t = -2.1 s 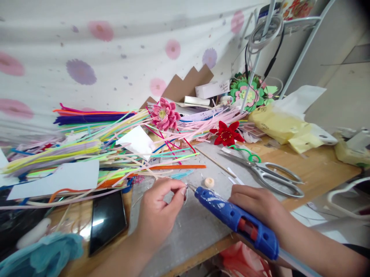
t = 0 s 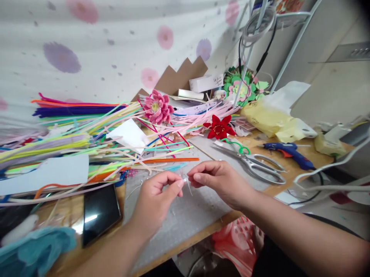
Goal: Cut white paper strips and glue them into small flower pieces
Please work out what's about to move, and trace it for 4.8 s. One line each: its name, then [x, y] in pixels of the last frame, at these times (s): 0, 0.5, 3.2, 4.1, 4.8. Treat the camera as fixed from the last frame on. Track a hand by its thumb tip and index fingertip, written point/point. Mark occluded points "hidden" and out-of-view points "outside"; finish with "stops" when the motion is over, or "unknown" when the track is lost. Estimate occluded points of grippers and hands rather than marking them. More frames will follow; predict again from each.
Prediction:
large silver scissors: [252, 162] [252, 162] [211, 206] [212, 214] [247, 168]
small white paper flower piece: [186, 180] [184, 181] [165, 169] [161, 172] [134, 168]
left hand: [181, 180]/[183, 188] [182, 182]/[184, 191] [168, 167]/[166, 173] [158, 171]/[156, 176] [140, 177]/[139, 182]
right hand: [191, 176]/[188, 177] [184, 181]/[187, 182] [215, 223]/[205, 207] [214, 235]/[203, 213] [241, 169]/[240, 161]

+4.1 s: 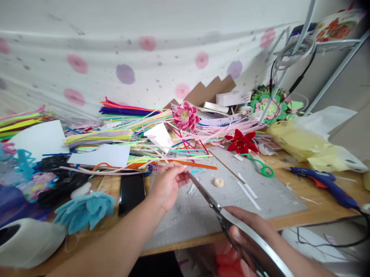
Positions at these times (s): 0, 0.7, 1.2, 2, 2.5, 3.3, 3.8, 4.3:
large silver scissors: [227, 217] [269, 186] [268, 174] [266, 178] stops
small white paper flower piece: [187, 168] [165, 162] [193, 172] [194, 177] [195, 170] [205, 182] [204, 182] [200, 175]
left hand: [185, 167]/[183, 171] [168, 169]/[167, 173] [195, 171]/[194, 177] [194, 177]/[193, 183] [195, 170]/[195, 174] [205, 182]/[204, 188] [207, 181]/[203, 188] [201, 174]/[198, 181]
right hand: [229, 231]/[218, 215] [261, 185]/[261, 177] [269, 179]/[266, 170] [199, 187]/[197, 189] [205, 172]/[208, 175] [208, 180]/[208, 182] [246, 171]/[242, 170] [328, 184]/[335, 188]

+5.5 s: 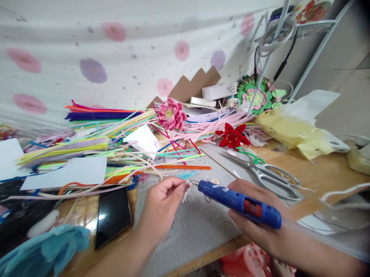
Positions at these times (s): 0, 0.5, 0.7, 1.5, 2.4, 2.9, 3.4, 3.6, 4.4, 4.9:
blue hot glue gun: [238, 202] [238, 204] [237, 205] [239, 205] [309, 156] [310, 161] [312, 167] stops
right hand: [232, 212]/[231, 213] [240, 217]/[235, 216] [241, 220]/[235, 217] [241, 218]/[236, 217] [301, 153]/[296, 155] [308, 158]/[308, 158] [225, 179]/[220, 174] [194, 195]/[195, 184] [194, 192]/[194, 179] [195, 189]/[195, 182]

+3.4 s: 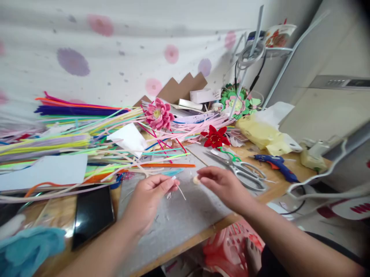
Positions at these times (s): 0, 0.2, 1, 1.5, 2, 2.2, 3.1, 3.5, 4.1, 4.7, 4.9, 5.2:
small white paper flower piece: [175, 179] [175, 181] [173, 180] [173, 181] [175, 187] [176, 188] [180, 193] [181, 193] [180, 192] stops
left hand: [176, 180]/[177, 183] [176, 180]/[178, 185] [173, 179]/[175, 185] [173, 180]/[174, 186] [176, 187]/[173, 196] [178, 190]/[175, 198] [181, 194]/[177, 201] [181, 193]/[178, 201] [182, 194]/[180, 198] [180, 191]/[177, 196] [180, 190]/[179, 194] [182, 192]/[181, 196]
right hand: [205, 175]/[202, 171] [177, 189]/[179, 179] [177, 187]/[178, 175] [179, 184]/[179, 177] [178, 188]/[179, 178] [179, 188]/[178, 179] [182, 183]/[182, 180] [181, 194]/[184, 181] [180, 191]/[183, 180] [182, 179]/[183, 176] [192, 174]/[194, 168] [182, 187]/[182, 188]

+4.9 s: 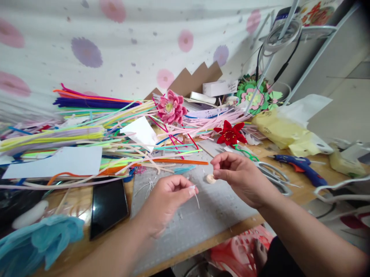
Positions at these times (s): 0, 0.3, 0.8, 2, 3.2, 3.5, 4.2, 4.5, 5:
left hand: [198, 188]/[195, 193] [200, 192]/[199, 196] [199, 193]/[196, 199] [190, 189]/[193, 196] [190, 191]/[197, 195] [194, 189]/[199, 197] stops
right hand: [211, 173]/[213, 166] [201, 186]/[200, 187] [195, 193]/[198, 191] [197, 188]/[191, 194] [201, 189]/[196, 192] [201, 185]/[196, 192] [197, 191]/[196, 193] [198, 191]/[198, 194] [202, 189]/[200, 193]

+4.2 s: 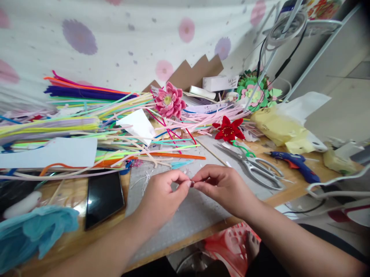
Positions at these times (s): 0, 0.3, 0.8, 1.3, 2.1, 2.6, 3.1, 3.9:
blue hot glue gun: [295, 162] [295, 162] [295, 162] [295, 162] [295, 162] [298, 159] [300, 149] [234, 195]
small white paper flower piece: [191, 182] [192, 184] [194, 183] [193, 184] [190, 177] [189, 174] [187, 177] [183, 173]
left hand: [188, 182]/[191, 188] [189, 183]/[191, 190] [189, 183]/[194, 188] [190, 182]/[191, 190] [189, 178]/[189, 186] [188, 177]/[186, 184] [185, 175]/[186, 183] [180, 173]/[184, 180]
right hand: [193, 184]/[192, 187] [194, 184]/[194, 187] [198, 182]/[196, 187] [196, 182]/[196, 185] [222, 192]/[217, 191] [297, 158]/[296, 160] [283, 158]/[291, 163] [221, 201]/[232, 210]

